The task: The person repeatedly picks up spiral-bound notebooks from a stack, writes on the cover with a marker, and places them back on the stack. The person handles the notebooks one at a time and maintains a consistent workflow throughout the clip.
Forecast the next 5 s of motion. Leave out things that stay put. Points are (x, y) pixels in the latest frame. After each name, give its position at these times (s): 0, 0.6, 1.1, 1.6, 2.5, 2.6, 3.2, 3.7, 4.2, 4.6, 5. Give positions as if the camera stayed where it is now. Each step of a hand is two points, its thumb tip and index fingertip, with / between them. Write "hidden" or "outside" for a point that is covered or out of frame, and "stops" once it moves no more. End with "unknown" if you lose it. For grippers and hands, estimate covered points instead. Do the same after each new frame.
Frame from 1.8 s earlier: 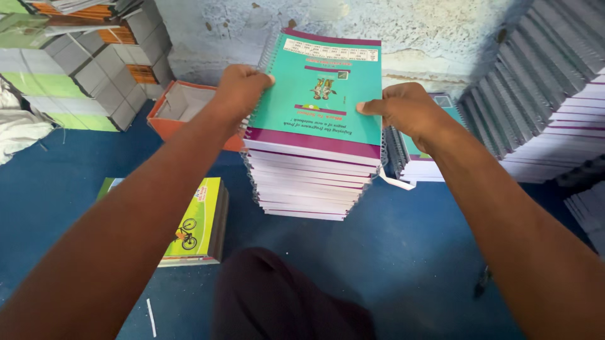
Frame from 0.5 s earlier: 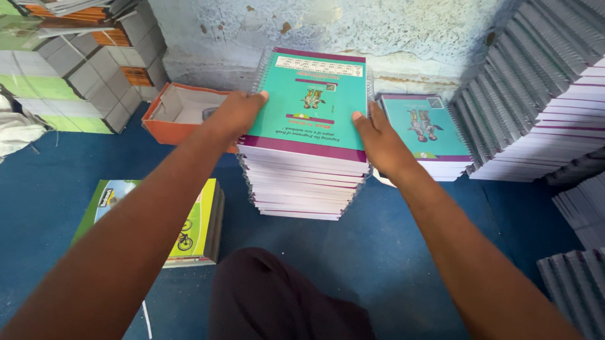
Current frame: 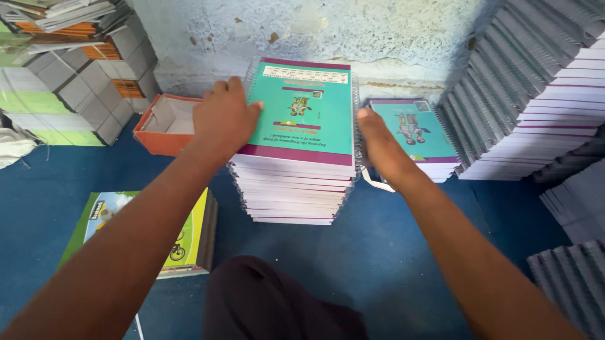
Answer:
teal spiral notebook: (412, 130) (412, 130) (412, 130) (412, 130) (412, 130) (412, 130) (412, 130) (412, 130) (418, 126) (418, 126) (429, 143)
left hand: (258, 106)/(237, 91) (422, 175)/(414, 176) (402, 234)/(401, 231) (386, 238)/(388, 234) (390, 236)/(391, 233) (392, 236)/(392, 232) stops
right hand: (364, 116)/(359, 115) (440, 179)/(430, 177) (452, 238)/(446, 232) (428, 255)/(436, 240) (426, 252)/(431, 235) (429, 249)/(434, 234) (466, 169)/(465, 173) (463, 154)/(457, 159) (462, 143)/(460, 149) (449, 154)/(449, 155) (465, 175)/(462, 174)

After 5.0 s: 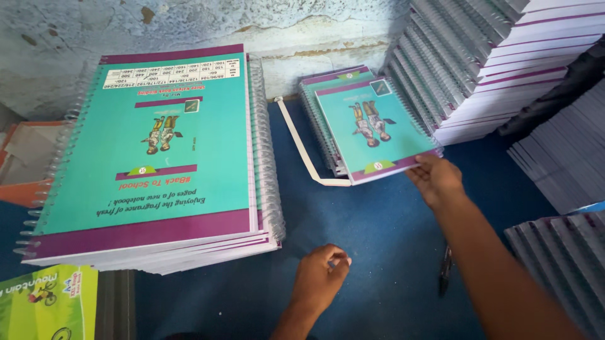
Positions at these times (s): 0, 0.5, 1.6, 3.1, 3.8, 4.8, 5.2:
teal spiral notebook: (374, 127) (379, 133) (426, 201) (418, 270) (371, 260) (364, 254) (364, 254)
left hand: (348, 260)/(345, 257) (349, 261)/(346, 256) (351, 266)/(349, 258) (409, 272)/(391, 255) (349, 249)/(345, 238) (336, 251)/(333, 237) (336, 255)/(327, 233)
right hand: (421, 158)/(418, 156) (392, 165)/(385, 165) (466, 231)/(452, 231) (444, 259)/(433, 236) (413, 264)/(413, 244) (439, 244)/(446, 244) (435, 266)/(451, 285)

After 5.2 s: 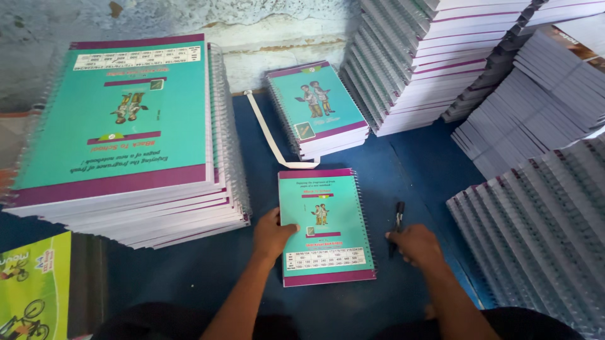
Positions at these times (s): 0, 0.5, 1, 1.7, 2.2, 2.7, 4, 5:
black marker: (396, 229) (396, 209) (379, 251) (373, 256) (374, 255) (396, 237) stops
left hand: (297, 227)/(290, 209) (298, 227)/(290, 211) (298, 229)/(289, 211) (300, 229)/(291, 212) (300, 228)/(290, 211) (299, 228)/(289, 209) (295, 226)/(284, 212) (294, 242)/(284, 231)
right hand: (387, 234)/(401, 249) (385, 220)/(387, 222) (365, 250)/(357, 253) (357, 257)/(349, 255) (358, 254)/(350, 254) (374, 237)/(370, 230) (368, 235)/(381, 233) (351, 241)/(368, 240)

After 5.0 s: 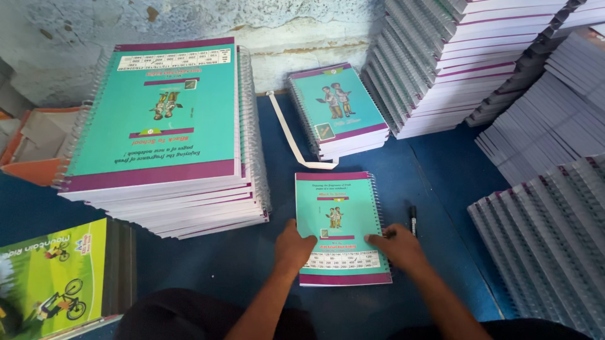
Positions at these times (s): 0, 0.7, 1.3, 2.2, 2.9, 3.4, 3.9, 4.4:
teal spiral notebook: (340, 227) (346, 226) (372, 205) (268, 105) (151, 101) (152, 106) stops
left hand: (311, 238)/(302, 227) (317, 235)/(315, 221) (333, 213)/(325, 193) (203, 113)/(216, 103) (88, 111)/(88, 108) (93, 118)/(90, 116) (94, 120)/(77, 120) (101, 128)/(72, 116)
right hand: (367, 240)/(384, 239) (377, 235)/(375, 236) (408, 219)/(405, 220) (329, 113)/(330, 114) (198, 110)/(209, 111) (195, 114)/(218, 120) (190, 117)/(224, 122) (193, 112)/(231, 123)

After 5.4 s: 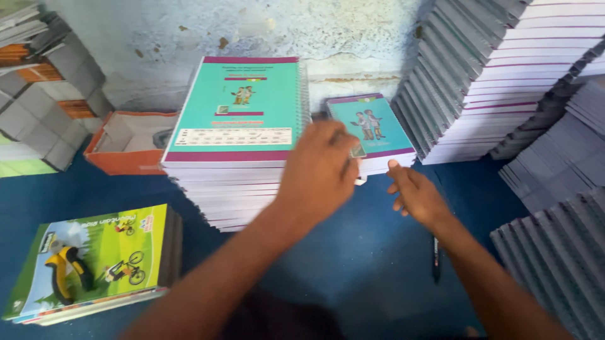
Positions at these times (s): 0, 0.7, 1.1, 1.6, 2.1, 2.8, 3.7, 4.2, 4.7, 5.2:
teal spiral notebook: (371, 127) (371, 127) (371, 127) (371, 127) (383, 120) (380, 147) (391, 180) (412, 184) (406, 192) (390, 192)
left hand: (355, 163)/(355, 146) (350, 244)/(352, 233) (348, 232)/(348, 220) (347, 160)/(342, 161) (361, 143)/(353, 150) (358, 180)/(358, 182) (366, 219)/(368, 218) (385, 190)/(376, 197) (428, 174)/(400, 169) (387, 187)/(368, 174)
right hand: (395, 164)/(390, 177) (397, 228)/(397, 243) (386, 229)/(391, 233) (387, 224)/(391, 223) (386, 222)/(390, 222) (388, 220)/(386, 226) (406, 207)/(398, 211) (423, 211)/(419, 210) (410, 239)/(419, 205) (377, 261)/(395, 211)

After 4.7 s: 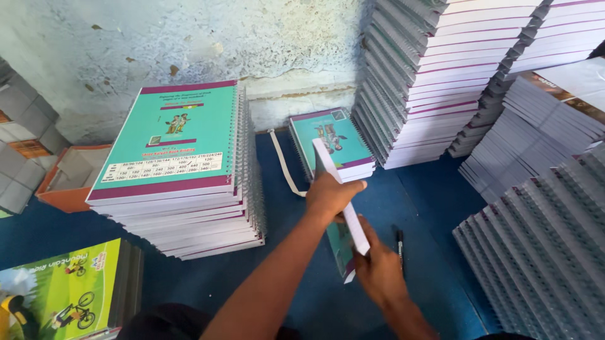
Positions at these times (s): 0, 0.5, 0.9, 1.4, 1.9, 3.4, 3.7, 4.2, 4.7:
teal spiral notebook: (340, 206) (324, 208) (332, 216) (330, 240) (326, 245) stops
black marker: (400, 249) (400, 249) (400, 249) (400, 249) (400, 249) (387, 255) (371, 268) (367, 275) (365, 274)
left hand: (364, 185)/(343, 182) (330, 201)/(313, 190) (323, 210)/(316, 192) (307, 237)/(304, 217) (301, 243)/(302, 231) (306, 249)/(292, 235) stops
right hand: (357, 252)/(362, 216) (319, 279)/(336, 225) (368, 229)/(371, 232) (361, 242)/(365, 239) (355, 247)/(374, 237) (377, 252)/(375, 257) (363, 267)/(353, 263) (357, 273)/(348, 273) (353, 273)/(347, 272)

